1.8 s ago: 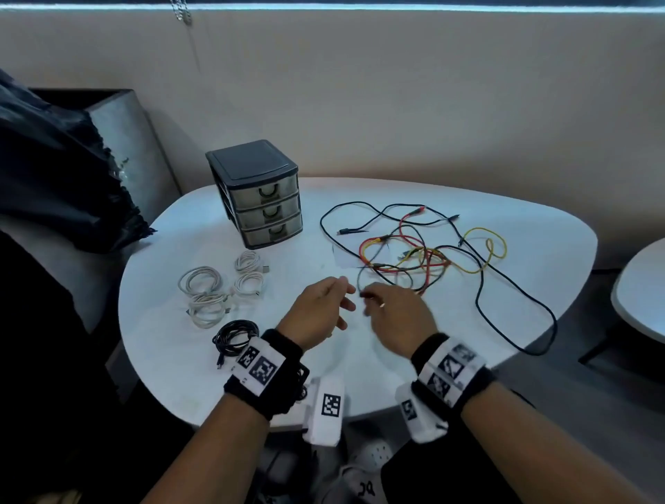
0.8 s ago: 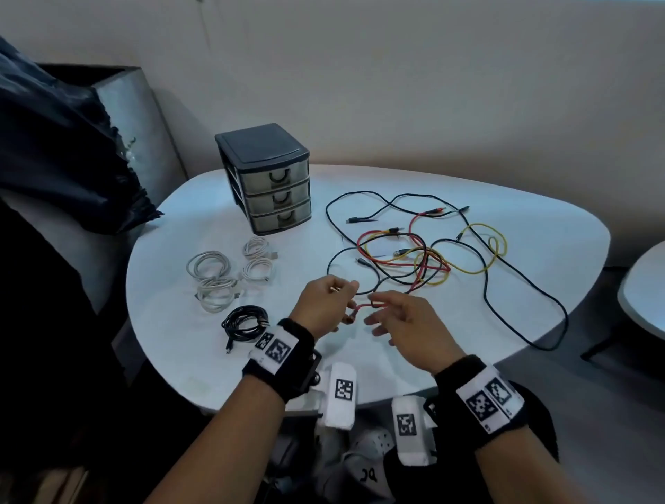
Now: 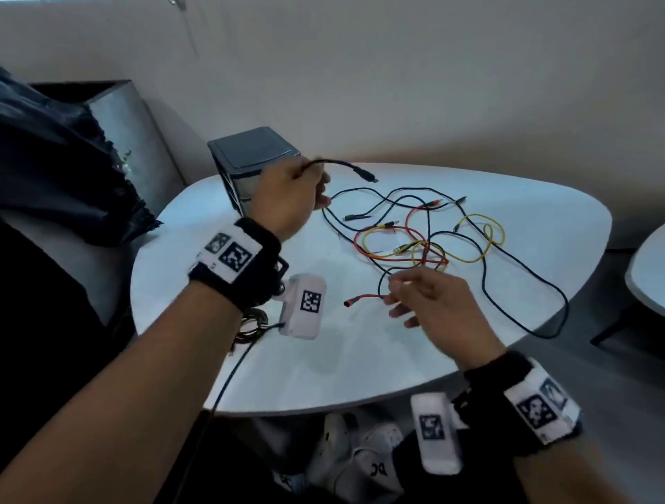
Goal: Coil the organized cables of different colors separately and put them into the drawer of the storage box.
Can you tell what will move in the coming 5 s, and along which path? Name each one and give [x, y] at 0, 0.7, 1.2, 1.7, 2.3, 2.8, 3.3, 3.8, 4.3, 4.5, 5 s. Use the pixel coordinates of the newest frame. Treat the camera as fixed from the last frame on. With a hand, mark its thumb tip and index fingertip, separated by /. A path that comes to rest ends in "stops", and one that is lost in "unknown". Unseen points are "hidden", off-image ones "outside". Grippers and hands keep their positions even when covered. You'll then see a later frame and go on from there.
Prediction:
short black cable: [351, 228] [345, 124] outside [383, 130] [289, 284] [261, 200] [286, 166] [213, 206] [214, 213] [128, 224] [238, 212]
right hand: [394, 281]/[390, 281] [430, 205]/[424, 214] outside [432, 127]/[407, 104] [323, 234]/[310, 230] [317, 220]/[305, 230] [336, 165]/[336, 181] [307, 230]/[309, 243] [322, 197]/[318, 212] [296, 280]/[293, 294] [335, 197]/[336, 213]

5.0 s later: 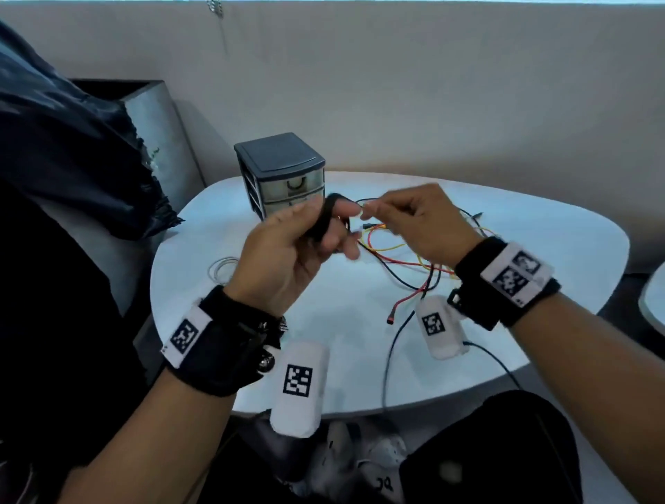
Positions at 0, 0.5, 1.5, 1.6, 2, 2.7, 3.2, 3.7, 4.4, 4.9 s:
short black cable: [332, 213] [335, 265] [323, 264] [330, 277] [359, 346] [353, 358] [350, 347] [335, 342] [322, 301] [301, 296]
left hand: [316, 200]/[357, 214] [325, 249]/[344, 271] [306, 222]/[306, 269] [322, 234]/[316, 278] [347, 310]/[346, 346] [342, 317]/[368, 336] [332, 309]/[337, 342] [321, 309]/[330, 336] [292, 316]/[284, 313] [321, 313]/[323, 315]
right hand: [369, 204]/[369, 220] [350, 253]/[346, 265] [353, 248]/[342, 258] [356, 247]/[346, 258] [370, 322]/[360, 335] [372, 326]/[363, 331] [334, 354]/[356, 359] [347, 345]/[354, 320] [332, 296]/[343, 290] [344, 290]/[353, 294]

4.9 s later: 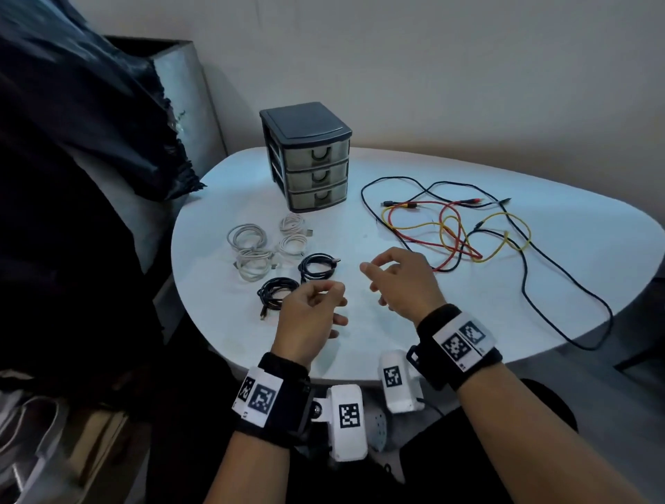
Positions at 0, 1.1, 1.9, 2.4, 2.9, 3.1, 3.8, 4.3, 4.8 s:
red cable: [436, 229] [442, 240] [448, 146] [471, 121] [448, 147] [440, 156] [412, 187] [417, 212] [443, 218]
yellow cable: [483, 235] [483, 235] [456, 158] [461, 151] [497, 248] [511, 282] [551, 387] stops
left hand: [339, 282]/[340, 284] [386, 295]/[394, 295] [390, 299]/[392, 303] [382, 317]/[382, 324] unknown
right hand: [363, 261]/[371, 266] [431, 281]/[426, 270] [452, 112]/[459, 105] [507, 21]/[496, 21] unknown

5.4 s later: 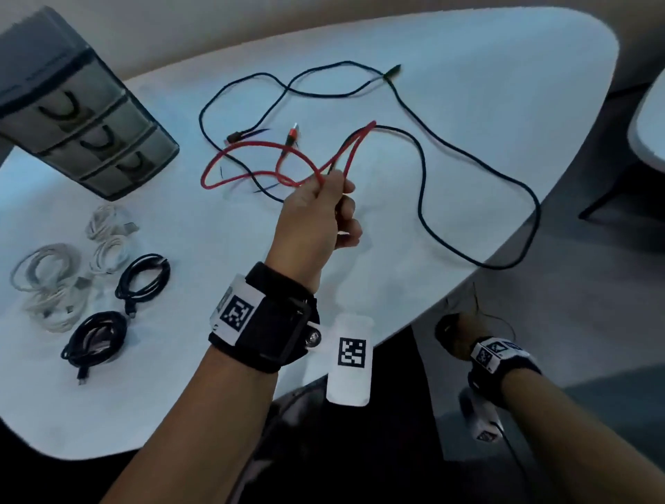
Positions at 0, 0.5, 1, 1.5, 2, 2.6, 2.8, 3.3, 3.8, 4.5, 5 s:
red cable: [296, 166] [332, 168] [338, 182] [320, 194] [236, 176] outside outside outside outside outside outside
left hand: [335, 170]/[352, 188] [387, 183]/[393, 186] [398, 211]/[402, 224] [388, 230]/[389, 246] [269, 191]/[300, 213] outside outside/[67, 222] outside unknown
right hand: [442, 329]/[442, 340] [450, 337]/[454, 327] [466, 332]/[470, 324] [461, 331]/[464, 321] [348, 285]/[356, 302] [86, 303]/[67, 319] outside/[7, 317] [3, 371]/[37, 387] [73, 253]/[76, 267] [100, 351]/[102, 376] [80, 261]/[66, 295]

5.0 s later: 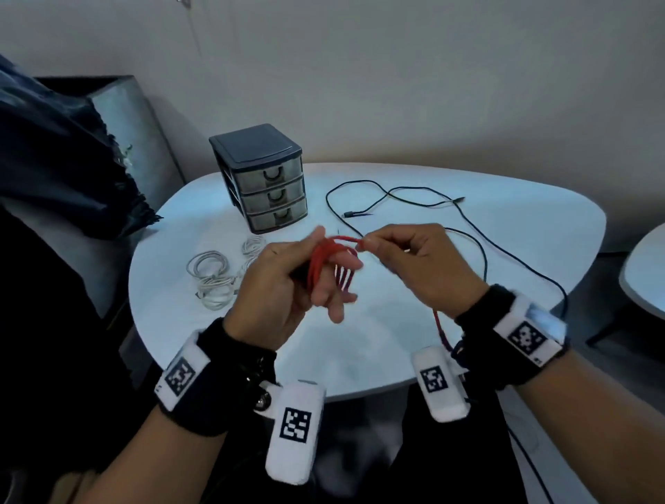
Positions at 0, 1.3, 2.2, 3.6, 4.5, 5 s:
red cable: [330, 262] [335, 268] [334, 271] [295, 243] stops
long black cable: [457, 229] [457, 229] [457, 229] [457, 229] [402, 247] [400, 248]
left hand: [318, 226]/[360, 270] [317, 214]/[341, 251] [323, 246]/[327, 268] [312, 292]/[314, 297] [397, 305]/[378, 296] [380, 275]/[374, 287]
right hand: [367, 240]/[360, 253] [354, 256]/[344, 254] [357, 281]/[352, 287] [343, 262]/[353, 266] [425, 268]/[429, 276] [433, 236]/[437, 234]

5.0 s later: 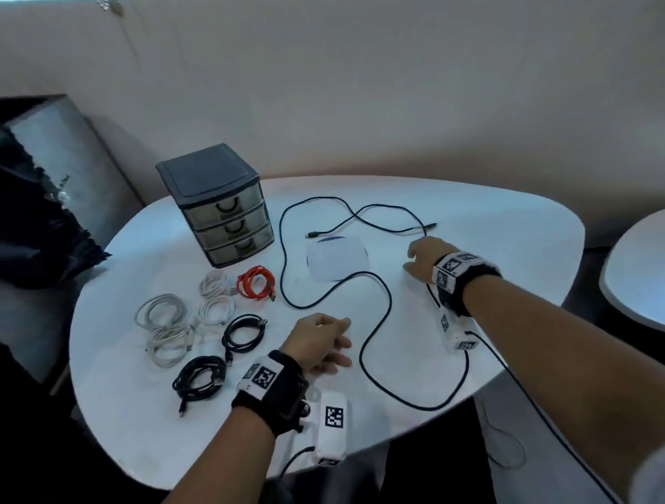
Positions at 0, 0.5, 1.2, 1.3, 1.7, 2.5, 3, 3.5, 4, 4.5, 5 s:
long black cable: [374, 275] [373, 278] [368, 254] [363, 256] [317, 319] [292, 366] [291, 312] [293, 338] [250, 328] [254, 296] [274, 337]
left hand: [350, 318]/[344, 329] [346, 321]/[343, 331] [335, 299]/[352, 320] [316, 305]/[326, 325] [167, 265]/[165, 295] [213, 269]/[231, 297] [252, 306]/[286, 351] [277, 309]/[305, 331] [208, 268]/[258, 271] [196, 296]/[270, 308] [258, 323]/[293, 340]
right hand: [408, 263]/[413, 258] [417, 248]/[407, 236] [343, 286]/[327, 288] [332, 292]/[320, 294] [283, 356]/[270, 370] [291, 380]/[276, 389] [331, 297]/[316, 299] [306, 347]/[304, 368] [263, 404]/[258, 426] [295, 330]/[283, 368] [299, 344]/[291, 382]

